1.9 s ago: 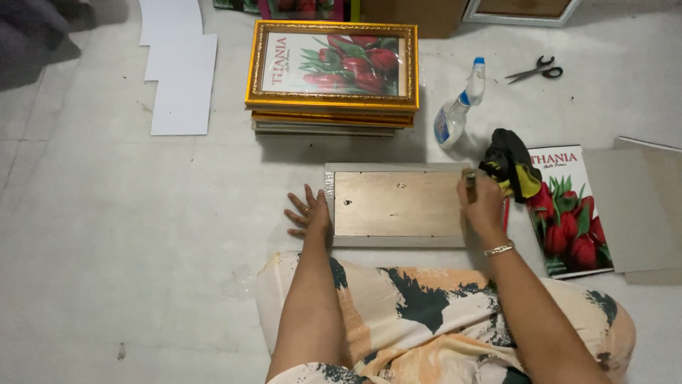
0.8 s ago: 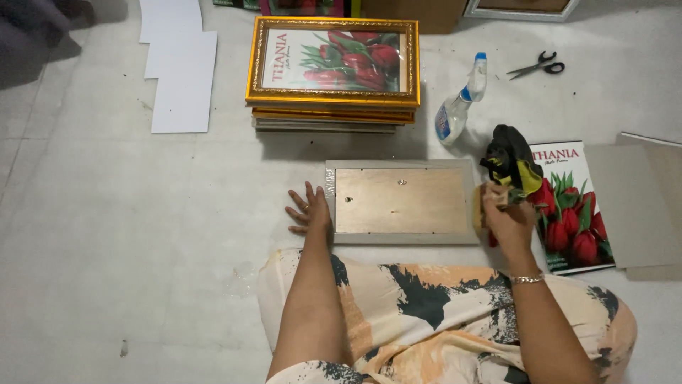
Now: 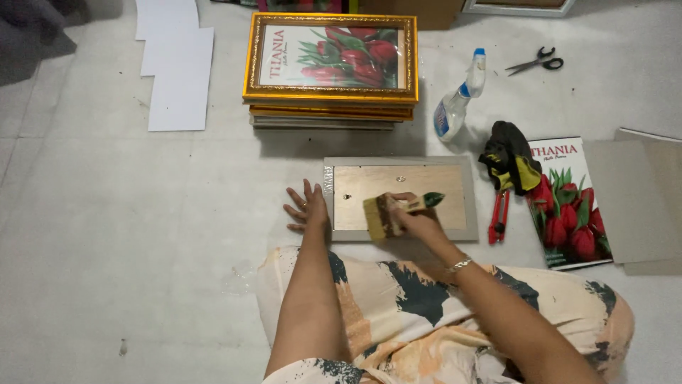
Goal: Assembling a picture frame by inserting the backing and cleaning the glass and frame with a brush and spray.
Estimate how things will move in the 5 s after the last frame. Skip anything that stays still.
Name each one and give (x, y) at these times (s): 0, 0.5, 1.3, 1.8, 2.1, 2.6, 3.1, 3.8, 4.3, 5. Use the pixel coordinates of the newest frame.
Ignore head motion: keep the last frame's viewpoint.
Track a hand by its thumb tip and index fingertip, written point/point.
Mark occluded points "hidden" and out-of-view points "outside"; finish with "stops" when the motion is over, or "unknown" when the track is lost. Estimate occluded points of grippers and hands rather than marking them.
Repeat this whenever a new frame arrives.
wide paintbrush with wooden handle: (395, 211) (462, 218) (474, 152) (399, 184) (372, 188) (361, 168) (350, 158) (490, 170) (346, 195) (488, 208)
right hand: (388, 211)/(388, 199) (460, 220)/(453, 205) (460, 150)/(464, 146) (387, 182)/(389, 175) (362, 194)/(358, 180) (349, 172)/(350, 161) (341, 159)/(339, 145) (473, 177)/(474, 168) (334, 199)/(335, 185) (471, 209)/(477, 205)

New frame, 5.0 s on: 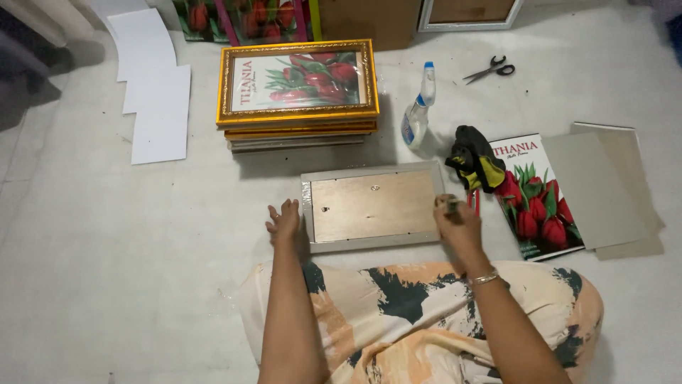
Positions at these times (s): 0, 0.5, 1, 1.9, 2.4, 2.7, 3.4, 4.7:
gold picture frame with plain wooden backing: (375, 207) (380, 210) (377, 207) (378, 211) (378, 209) (377, 209) (383, 187) (376, 204)
wide paintbrush with wooden handle: (451, 208) (327, 234) (442, 210) (446, 120) (447, 131) stops
left hand: (296, 200)/(287, 201) (300, 218)/(299, 216) (309, 215)/(304, 214) (310, 219)/(303, 218) (313, 218)/(298, 214) (316, 216)/(299, 211) (303, 207)/(293, 185) (304, 218)/(300, 211)
right hand: (435, 210)/(441, 206) (314, 240)/(315, 224) (437, 213)/(436, 200) (455, 149)/(443, 137) (444, 180)/(446, 170) (438, 206)/(445, 191) (463, 197)/(465, 183) (448, 203)/(448, 194)

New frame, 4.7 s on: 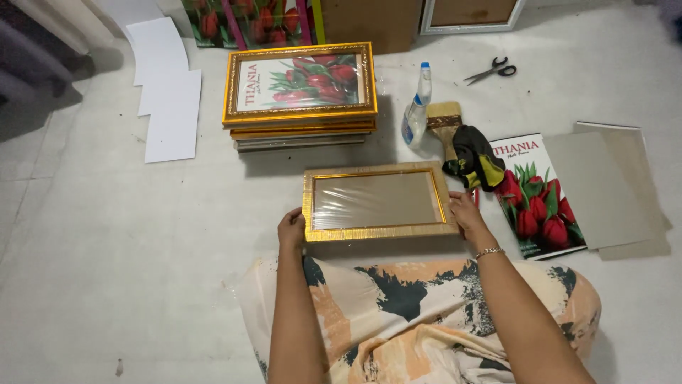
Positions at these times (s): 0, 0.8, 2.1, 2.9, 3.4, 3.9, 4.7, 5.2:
wide paintbrush with wooden handle: (445, 129) (445, 129) (455, 133) (454, 167) (442, 196) (444, 158) (432, 190) (319, 181)
left hand: (305, 215)/(302, 208) (313, 215)/(305, 214) (319, 220)/(300, 212) (319, 218)/(301, 212) (320, 218)/(302, 212) (320, 218)/(303, 212) (319, 216)/(303, 211) (305, 213)/(301, 208)
right hand: (449, 201)/(450, 192) (442, 206)/(444, 197) (466, 140)/(476, 127) (462, 156)/(468, 154) (437, 188)/(437, 184) (435, 149)/(447, 152) (421, 171)/(427, 168) (312, 173)/(314, 170)

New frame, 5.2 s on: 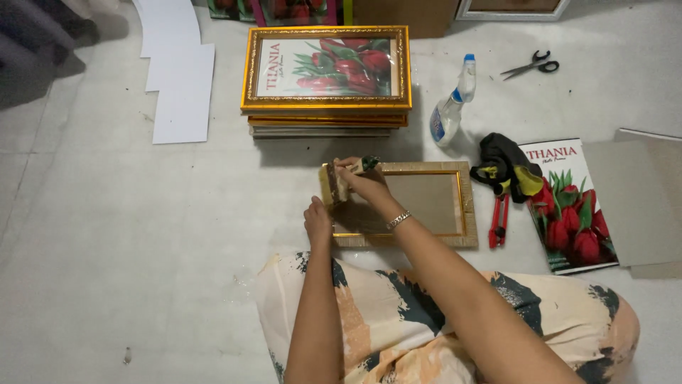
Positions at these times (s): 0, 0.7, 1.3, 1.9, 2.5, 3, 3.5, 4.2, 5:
wide paintbrush with wooden handle: (342, 179) (446, 181) (353, 186) (454, 216) (348, 216) (423, 185) (376, 184) (453, 175) (338, 215)
left hand: (321, 208)/(316, 202) (314, 203)/(316, 201) (308, 198)/(322, 203) (309, 199)/(321, 204) (305, 200)/(319, 204) (306, 198)/(319, 202) (308, 198)/(320, 201) (308, 199)/(320, 203) (298, 198)/(318, 201)
right hand: (336, 171)/(336, 166) (428, 168)/(444, 175) (348, 180)/(348, 174) (440, 208)/(455, 205) (342, 215)/(341, 205) (414, 177)/(425, 175) (381, 178)/(383, 164) (443, 165)/(453, 163) (330, 209)/(332, 203)

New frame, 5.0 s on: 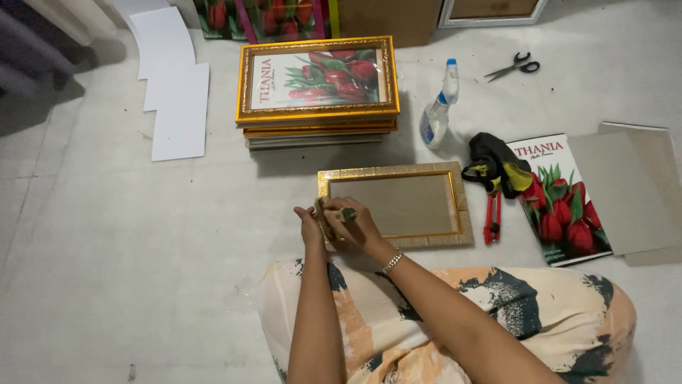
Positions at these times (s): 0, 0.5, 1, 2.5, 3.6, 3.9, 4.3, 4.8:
wide paintbrush with wooden handle: (332, 219) (461, 213) (373, 227) (380, 174) (426, 192) (458, 189) (347, 223) (496, 189)
right hand: (325, 213)/(327, 207) (459, 205)/(466, 206) (372, 231)/(368, 218) (381, 168)/(378, 159) (416, 183)/(432, 184) (458, 187)/(459, 182) (346, 225)/(343, 216) (491, 187)/(502, 171)

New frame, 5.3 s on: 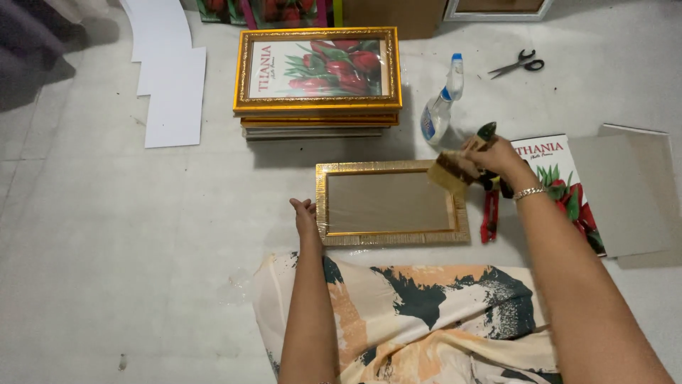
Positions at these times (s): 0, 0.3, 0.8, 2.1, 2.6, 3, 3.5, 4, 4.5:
gold picture frame with plain wooden backing: (391, 203) (392, 204) (393, 203) (392, 202) (393, 201) (395, 202) (392, 199) (394, 195) (354, 188)
wide paintbrush with wooden handle: (461, 161) (417, 201) (401, 177) (343, 211) (336, 182) (353, 215) (510, 182) (480, 168) (422, 139)
left hand: (291, 198)/(312, 199) (293, 198)/(313, 200) (293, 198)/(314, 200) (286, 200)/(314, 198) (285, 199)/(312, 197) (284, 200)/(311, 198) (291, 196)/(313, 196) (318, 190)/(312, 191) (378, 199)/(373, 184)
right hand: (461, 160)/(473, 151) (415, 193)/(414, 185) (400, 173)/(401, 164) (336, 218)/(340, 209) (345, 185)/(331, 173) (350, 215)/(355, 212) (493, 187)/(497, 182) (481, 197)/(474, 191) (596, 198)/(599, 191)

